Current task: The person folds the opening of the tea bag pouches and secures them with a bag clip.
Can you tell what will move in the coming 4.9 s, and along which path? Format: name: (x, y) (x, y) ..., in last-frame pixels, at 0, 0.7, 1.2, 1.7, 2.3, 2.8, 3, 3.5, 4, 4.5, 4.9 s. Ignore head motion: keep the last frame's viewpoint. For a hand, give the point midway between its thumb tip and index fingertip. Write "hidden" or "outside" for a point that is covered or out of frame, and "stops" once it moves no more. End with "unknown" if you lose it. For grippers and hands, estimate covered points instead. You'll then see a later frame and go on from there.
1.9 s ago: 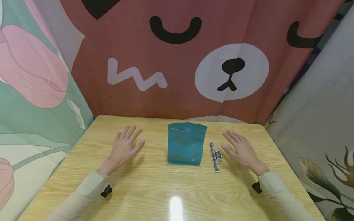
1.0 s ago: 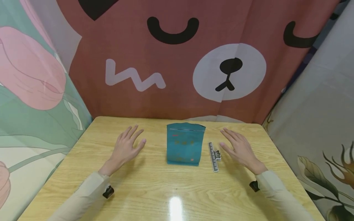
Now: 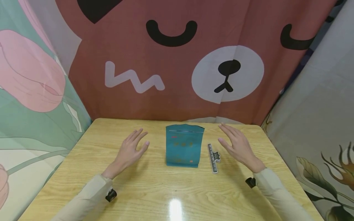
left hand: (149, 138) (152, 138) (153, 136) (154, 136) (155, 134) (157, 132) (159, 132) (162, 131) (166, 129) (169, 129) (171, 129)
right hand: (221, 133) (218, 130) (215, 129) (214, 128) (211, 126) (208, 127) (207, 127) (204, 129) stops

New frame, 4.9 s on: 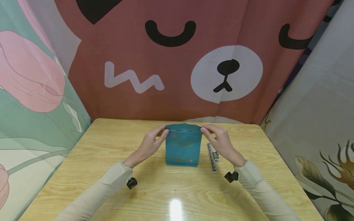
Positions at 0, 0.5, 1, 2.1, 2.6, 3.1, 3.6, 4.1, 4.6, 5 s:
left hand: (170, 129) (172, 128) (176, 126) (191, 126) (199, 128) stops

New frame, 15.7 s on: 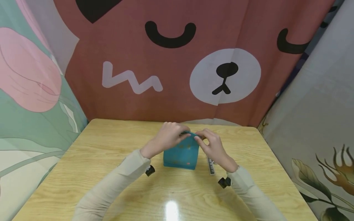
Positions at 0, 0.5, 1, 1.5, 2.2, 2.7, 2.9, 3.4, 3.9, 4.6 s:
right hand: (196, 137) (196, 137) (197, 137) (198, 137) (197, 137) (198, 138) (199, 138) (200, 140) (201, 143) (205, 147)

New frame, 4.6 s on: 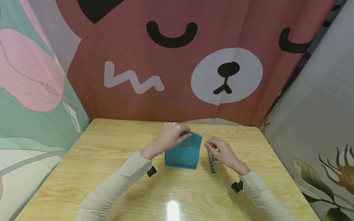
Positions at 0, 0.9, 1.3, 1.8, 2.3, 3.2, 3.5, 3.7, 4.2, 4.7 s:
right hand: (206, 146) (212, 149) (214, 151) (215, 154) stops

